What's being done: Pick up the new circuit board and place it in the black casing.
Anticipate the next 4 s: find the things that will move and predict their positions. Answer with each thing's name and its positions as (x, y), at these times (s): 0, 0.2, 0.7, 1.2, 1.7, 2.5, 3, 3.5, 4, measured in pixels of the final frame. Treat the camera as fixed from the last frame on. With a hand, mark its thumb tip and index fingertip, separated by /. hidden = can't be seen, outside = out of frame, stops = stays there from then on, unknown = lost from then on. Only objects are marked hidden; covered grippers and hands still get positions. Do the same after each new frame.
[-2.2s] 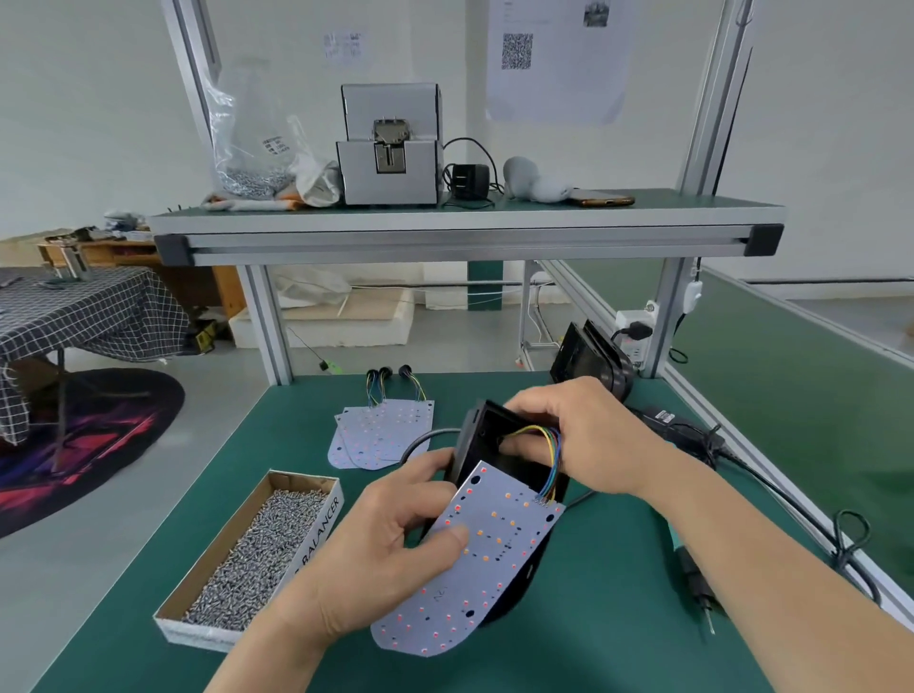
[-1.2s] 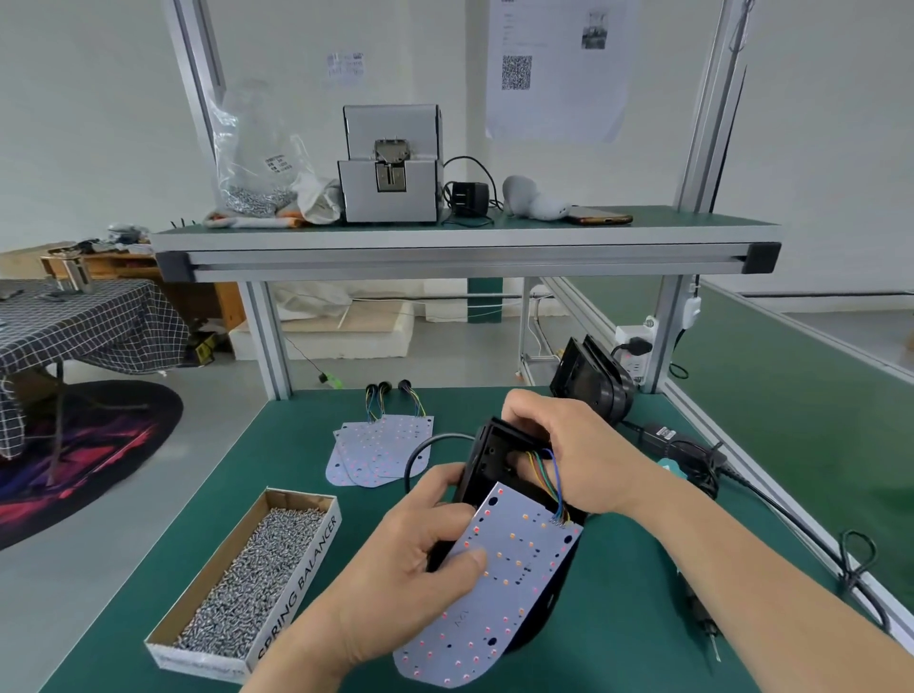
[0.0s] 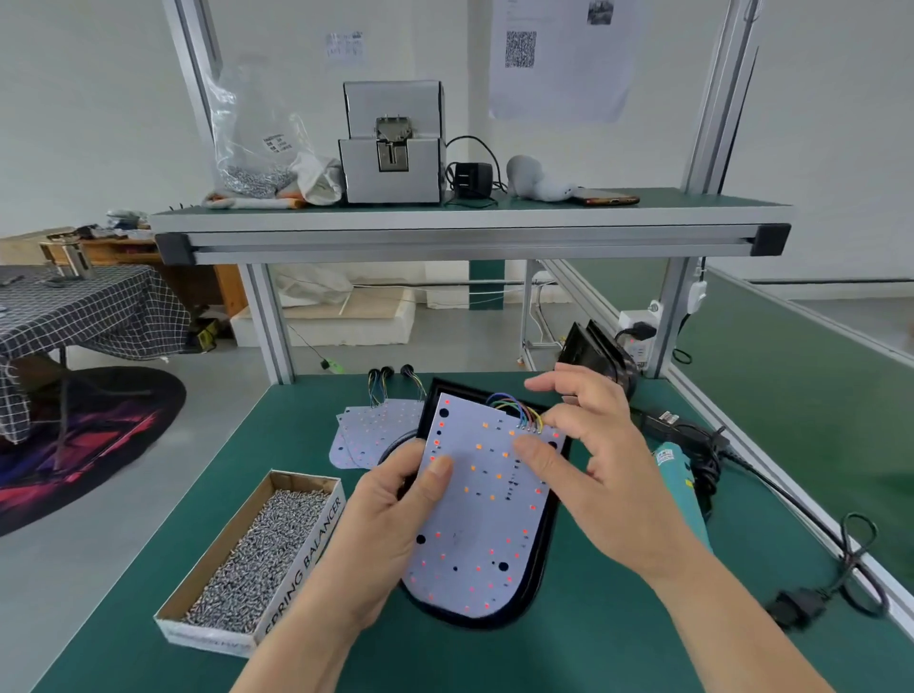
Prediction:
white LED circuit board: (481, 504) (479, 506) (497, 505) (489, 556) (473, 562) (481, 548) hidden hidden hidden
black plastic casing: (486, 506) (482, 509) (499, 507) (486, 553) (478, 563) (471, 538) (468, 569) (459, 575) (463, 580)
left hand: (453, 459)/(469, 458) (442, 445)/(429, 395) (470, 463)/(456, 416) (465, 483)/(464, 445) (455, 481)/(453, 445) (440, 512)/(468, 477) (385, 578)/(453, 537) (360, 616)/(422, 554) (447, 494)/(454, 515)
right hand: (512, 443)/(528, 456) (513, 440)/(530, 454) (577, 422)/(557, 396) (496, 487)/(501, 496) (524, 513)/(498, 518) (534, 475)/(499, 479) (492, 508)/(484, 485) (459, 494)/(451, 500) (448, 482)/(445, 496)

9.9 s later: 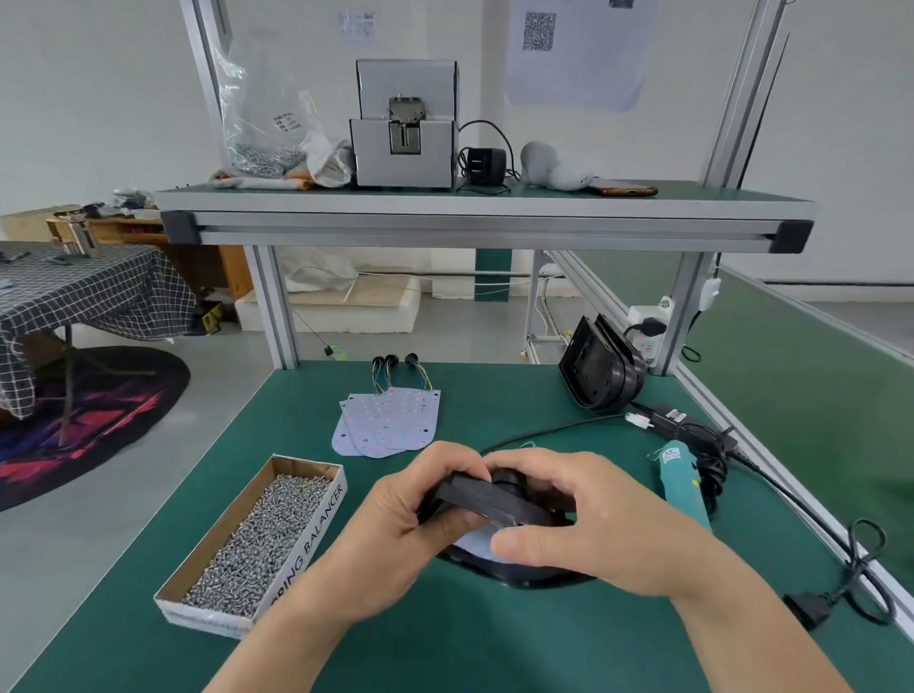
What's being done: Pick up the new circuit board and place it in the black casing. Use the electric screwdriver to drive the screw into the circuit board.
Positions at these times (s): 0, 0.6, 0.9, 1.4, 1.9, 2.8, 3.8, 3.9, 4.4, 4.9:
white LED circuit board: (483, 543) (500, 543) (498, 571) (505, 561) (497, 568) (510, 569) stops
black plastic casing: (503, 529) (502, 542) (501, 571) (507, 561) (500, 567) (513, 567) stops
teal electric screwdriver: (685, 494) (685, 494) (685, 494) (685, 494) (690, 512) (643, 507) (649, 508) (649, 509) (651, 492) (684, 416)
small silver screw: hidden hidden hidden hidden hidden hidden hidden hidden (370, 487) (514, 525)
left hand: (491, 507)/(490, 482) (494, 481)/(494, 453) (480, 487)/(492, 459) (485, 517)/(482, 496) (469, 542)/(469, 540) (375, 464)/(374, 479) (264, 504)/(273, 504) (268, 496)/(271, 493) (384, 488)/(376, 482) (515, 531)/(522, 529)
right hand: (494, 540)/(469, 478) (497, 486)/(478, 437) (505, 482)/(494, 473) (507, 475)/(506, 474) (660, 520)/(710, 517) (641, 463)/(599, 474) (645, 469)/(607, 481) (645, 469)/(608, 482) (641, 459)/(615, 457) (653, 366)/(630, 370)

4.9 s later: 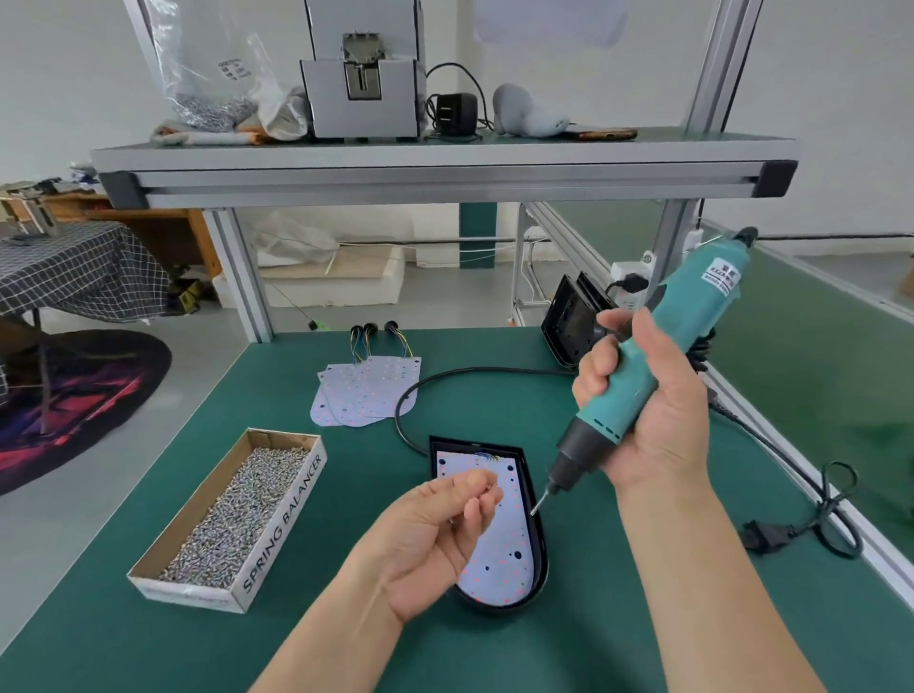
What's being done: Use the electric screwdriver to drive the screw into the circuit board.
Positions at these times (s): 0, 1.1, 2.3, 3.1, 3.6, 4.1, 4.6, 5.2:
teal electric screwdriver: (653, 360) (679, 384) (599, 378) (573, 373) (594, 373) (664, 428) (668, 448) (662, 450)
small silver screw: (488, 484) (497, 489) (521, 472) (519, 473) hidden hidden hidden hidden
left hand: (490, 490)/(497, 488) (495, 501)/(495, 488) (479, 484)/(452, 494) (477, 486)/(448, 499) (480, 483)/(455, 494) (396, 519)/(415, 496) (386, 492)/(398, 499) (410, 507)/(430, 499)
right hand: (626, 315)/(603, 321) (644, 329)/(636, 369) (568, 347)/(576, 373) (539, 352)/(547, 387) (552, 341)/(555, 363) (637, 391)/(647, 402) (646, 407)/(654, 424) (641, 409)/(648, 426)

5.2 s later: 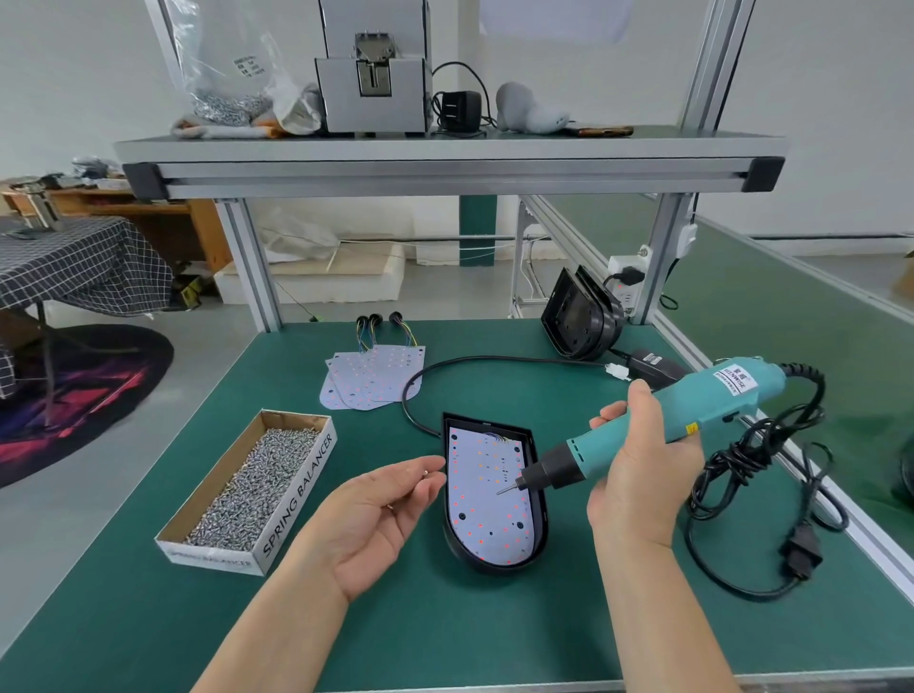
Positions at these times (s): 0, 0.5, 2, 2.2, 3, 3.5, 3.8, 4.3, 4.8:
teal electric screwdriver: (654, 419) (655, 419) (669, 415) (667, 416) (665, 402) (579, 415) (576, 414) (564, 411) (633, 409)
small silver screw: (433, 472) (448, 483) (501, 489) (499, 490) (514, 495) (495, 528) (493, 527) (492, 529) (495, 500)
left hand: (421, 475)/(439, 469) (443, 481)/(448, 480) (497, 509)/(497, 493) (494, 506)/(494, 495) (426, 442)/(421, 470) (473, 492)/(439, 495) (472, 492)/(444, 501) (469, 487)/(436, 498) (475, 483)/(424, 504)
right hand: (635, 384)/(642, 399) (637, 380)/(643, 398) (648, 376)/(656, 394) (645, 382)/(651, 398) (634, 374)/(640, 388) (542, 403)/(546, 413) (538, 402)/(546, 413) (522, 407)/(535, 433) (599, 380)/(604, 401)

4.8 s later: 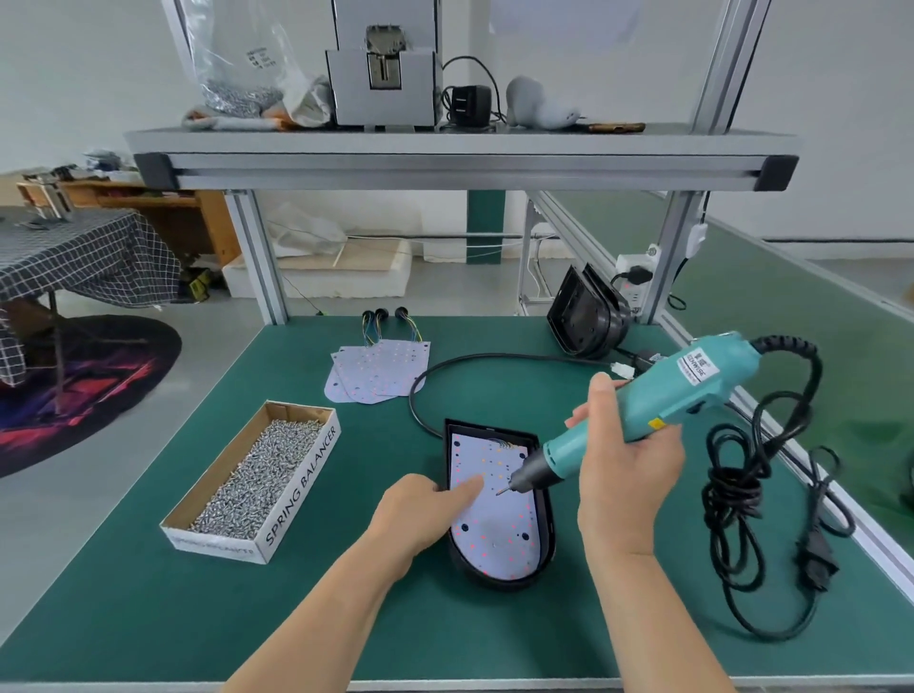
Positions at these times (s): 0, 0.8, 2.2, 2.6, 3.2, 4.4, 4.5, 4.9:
teal electric screwdriver: (638, 407) (662, 413) (696, 407) (686, 408) (660, 423) (670, 418) (668, 416) (654, 402)
small silver screw: (497, 494) (504, 487) (496, 459) (494, 455) (484, 438) (487, 432) (485, 436) (478, 441)
left hand: (478, 478)/(426, 498) (394, 435)/(401, 435) (476, 454)/(474, 451) (487, 460)/(489, 460) (471, 431)/(480, 435) (480, 442)/(488, 432) (484, 450)/(487, 437) (486, 460)/(491, 447)
right hand: (605, 377)/(609, 398) (643, 375)/(638, 398) (684, 358)/(662, 378) (671, 361)/(652, 374) (662, 373)/(649, 394) (672, 370)/(659, 388) (668, 369)/(655, 389) (652, 362)/(638, 380)

